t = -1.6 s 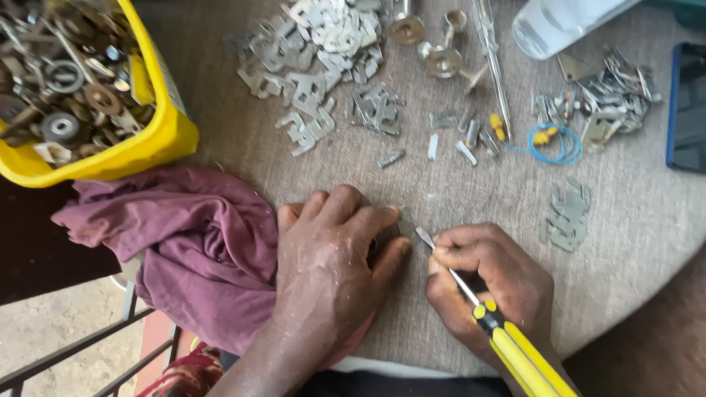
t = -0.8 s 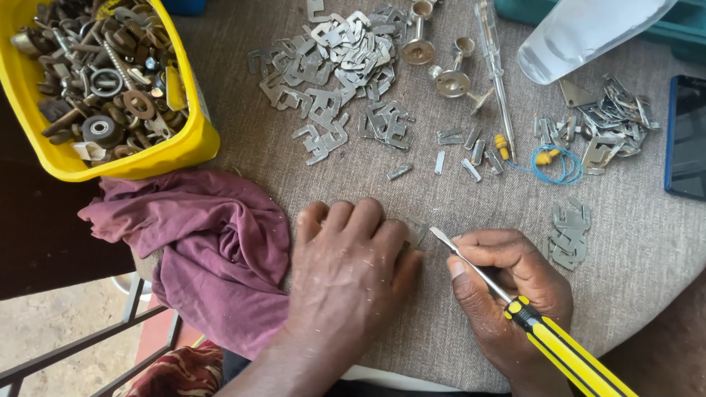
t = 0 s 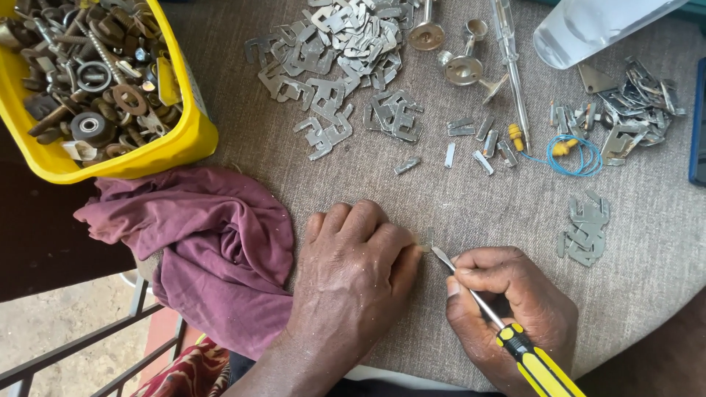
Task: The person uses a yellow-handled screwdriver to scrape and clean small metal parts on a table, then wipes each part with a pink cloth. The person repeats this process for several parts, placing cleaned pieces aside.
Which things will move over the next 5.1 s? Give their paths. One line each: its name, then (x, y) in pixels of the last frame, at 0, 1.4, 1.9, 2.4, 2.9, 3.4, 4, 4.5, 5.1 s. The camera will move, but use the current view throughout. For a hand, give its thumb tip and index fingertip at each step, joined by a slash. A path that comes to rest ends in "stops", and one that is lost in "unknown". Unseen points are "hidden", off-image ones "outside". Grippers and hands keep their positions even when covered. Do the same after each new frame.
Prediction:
yellow-handled screwdriver: (514, 341) (509, 325) (508, 313) (504, 323) (502, 327) (512, 318) (496, 312) (490, 309) (498, 302)
right hand: (451, 279)/(462, 282) (451, 267)/(457, 264) (450, 258)/(455, 257) (447, 263)/(454, 261) (446, 262)/(455, 267) (454, 259)/(460, 260) (448, 253)/(452, 251) (438, 248)/(447, 250) (441, 247)/(448, 246)

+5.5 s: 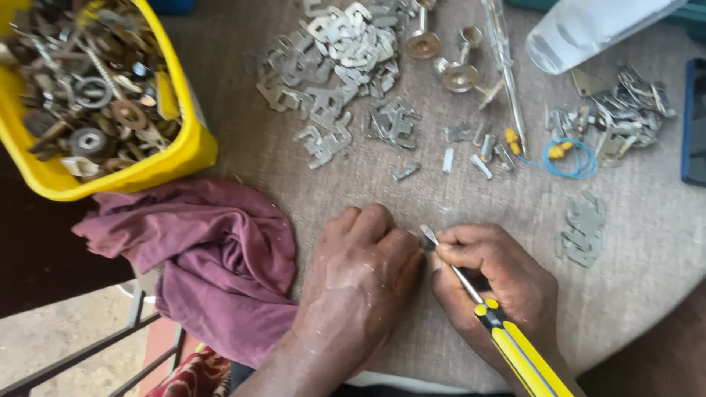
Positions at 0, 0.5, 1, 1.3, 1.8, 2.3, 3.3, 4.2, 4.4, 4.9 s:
yellow-handled screwdriver: (491, 314) (494, 320) (501, 318) (491, 312) (506, 325) (492, 321) (491, 313) (459, 239) (465, 239) (467, 251)
small E-shaped metal plate: (426, 241) (423, 241) (426, 240) (423, 240) (427, 244) (427, 240) (421, 242) (415, 249) (416, 253) (427, 273)
left hand: (419, 247)/(400, 265) (416, 243)/(398, 259) (422, 245)/(403, 260) (417, 243)/(398, 263) (421, 245)/(404, 261) (417, 242)/(401, 259) (418, 244)/(396, 264) (419, 255)/(404, 244) (407, 261)/(396, 251) (426, 290)/(398, 293)
right hand: (439, 263)/(443, 256) (439, 261)/(444, 258) (444, 259)/(451, 260) (437, 254)/(440, 255) (447, 264)/(454, 266) (441, 262)/(447, 259) (434, 257)/(440, 254) (459, 273)/(497, 303) (467, 274)/(490, 289) (438, 297)/(442, 269)

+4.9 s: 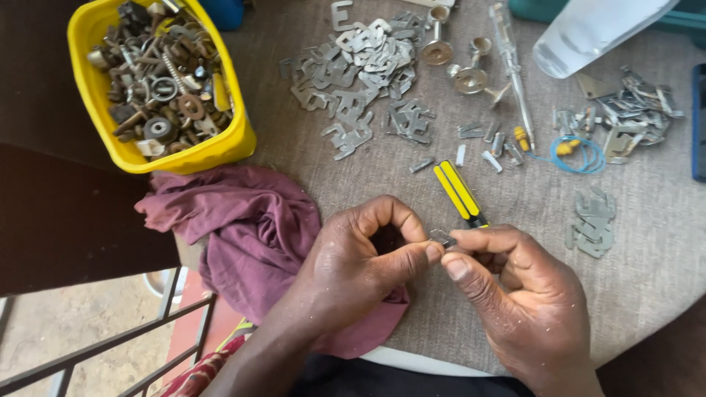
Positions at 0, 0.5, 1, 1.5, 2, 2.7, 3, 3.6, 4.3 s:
small E-shaped metal plate: (442, 239) (438, 264) hidden hidden hidden (414, 265) (419, 278) (432, 275) hidden
pink cloth: (256, 245) (264, 248) (266, 252) (268, 260) (261, 256) (263, 255) (262, 257) (267, 256) (269, 261)
left hand: (440, 249)/(416, 252) (397, 246)/(387, 248) (412, 257)/(418, 241) (433, 277)/(422, 274) (414, 256)/(408, 268) (382, 221)/(390, 252) (399, 237)/(398, 255) (405, 230)/(400, 263) (424, 261)/(424, 266)
right hand: (453, 264)/(456, 241) (455, 268)/(457, 248) (437, 265)/(430, 235) (437, 272)/(451, 242) (428, 276)/(423, 251) (431, 273)/(431, 252) (426, 269)/(422, 243) (455, 272)/(452, 259) (446, 280)/(444, 262)

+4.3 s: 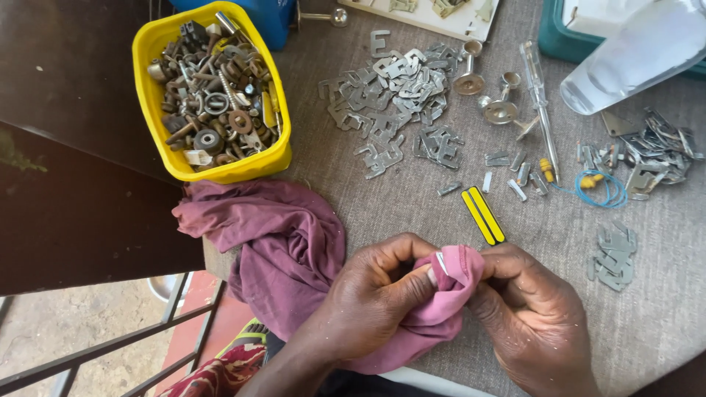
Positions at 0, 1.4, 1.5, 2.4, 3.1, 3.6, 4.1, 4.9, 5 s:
yellow-handled screwdriver: (499, 243) (499, 243) (499, 243) (499, 243) (499, 243) (499, 243) (515, 241) (633, 307) (632, 308)
small E-shaped metal plate: hidden hidden hidden hidden (561, 238) (620, 246) stops
pink cloth: (292, 262) (291, 259) (292, 258) (291, 253) (287, 248) (276, 245) (271, 240) stops
left hand: (447, 269)/(446, 275) (444, 268)/(411, 289) (433, 250)/(414, 293) (449, 252)/(425, 300) (408, 225)/(425, 234) (365, 231)/(393, 211) (422, 237)/(446, 216) (385, 173)/(374, 159) (382, 176)/(377, 146)
right hand: (467, 290)/(465, 272) (473, 291)/(463, 274) (471, 296)/(456, 273) (448, 289)/(445, 274) (594, 257)/(600, 239) (633, 251)/(629, 231) (525, 278)/(535, 298) (542, 296)/(551, 288) (539, 297)/(554, 288)

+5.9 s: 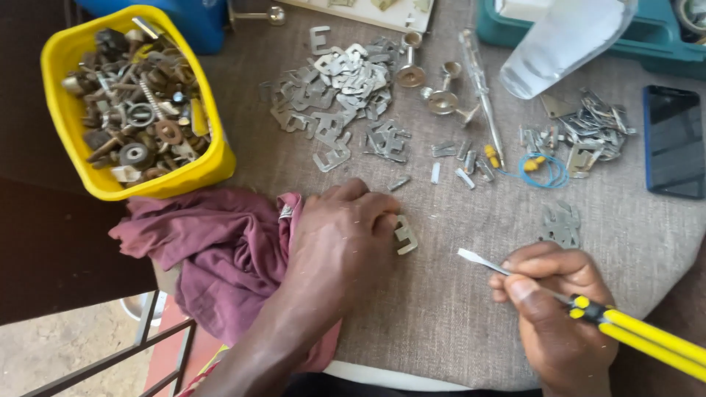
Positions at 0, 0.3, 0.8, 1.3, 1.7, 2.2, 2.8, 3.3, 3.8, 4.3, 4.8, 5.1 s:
yellow-handled screwdriver: (590, 311) (523, 298) (443, 300) (439, 308) (433, 302) (425, 290) (427, 285) (435, 295) (435, 283) (438, 301) (482, 288) (478, 296)
left hand: (383, 212)/(399, 213) (396, 237)/(384, 211) (400, 245)/(388, 214) (397, 244)/(383, 216) (395, 244)/(380, 221) (394, 241)/(382, 220) (392, 241)/(375, 216) (394, 242)/(380, 225) (395, 241)/(382, 220) (394, 237)/(380, 215) (409, 243)/(374, 218) (395, 240)/(382, 223)
right hand: (517, 286)/(526, 274) (467, 269)/(474, 263) (419, 280)/(419, 258) (416, 276)/(415, 264) (420, 263)/(411, 259) (404, 259)/(406, 254) (405, 256)/(407, 251) (418, 264)/(415, 261) (417, 253)/(413, 250) (417, 266)/(414, 267) (438, 260)/(446, 266) (434, 264)/(448, 276)

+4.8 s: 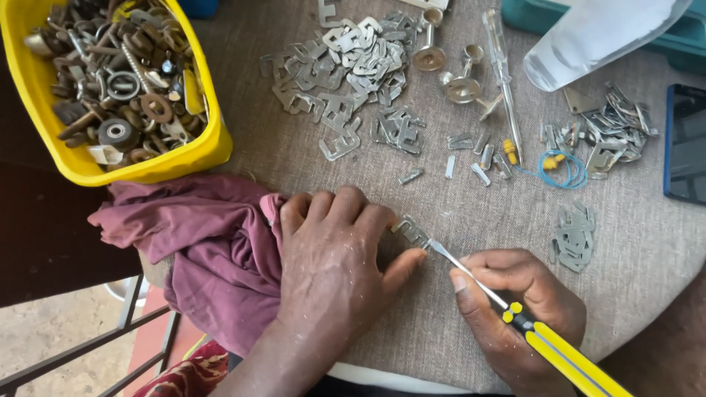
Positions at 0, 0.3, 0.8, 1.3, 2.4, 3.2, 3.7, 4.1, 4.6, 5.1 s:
yellow-handled screwdriver: (520, 318) (513, 328) (510, 323) (519, 319) (503, 294) (501, 302) stops
small E-shaped metal plate: (409, 233) (413, 237) (412, 235) (412, 232) (421, 243) (430, 250) (426, 245) (429, 240) (429, 239) (432, 234)
left hand: (427, 256)/(387, 226) (411, 251)/(396, 231) (415, 251)/(402, 225) (420, 250)/(397, 238) (424, 242)/(403, 215) (416, 209)/(413, 199) (421, 265)/(402, 246) (422, 257)/(413, 229) (423, 256)/(416, 226) (421, 253)/(411, 229)
right hand: (458, 275)/(468, 282) (454, 279)/(470, 294) (451, 283)/(459, 269) (460, 276)/(460, 273) (447, 257)/(447, 253) (446, 264)/(448, 258) (449, 259)/(455, 261) (451, 260)/(455, 258) (450, 261)/(454, 259) (454, 256)/(458, 254)

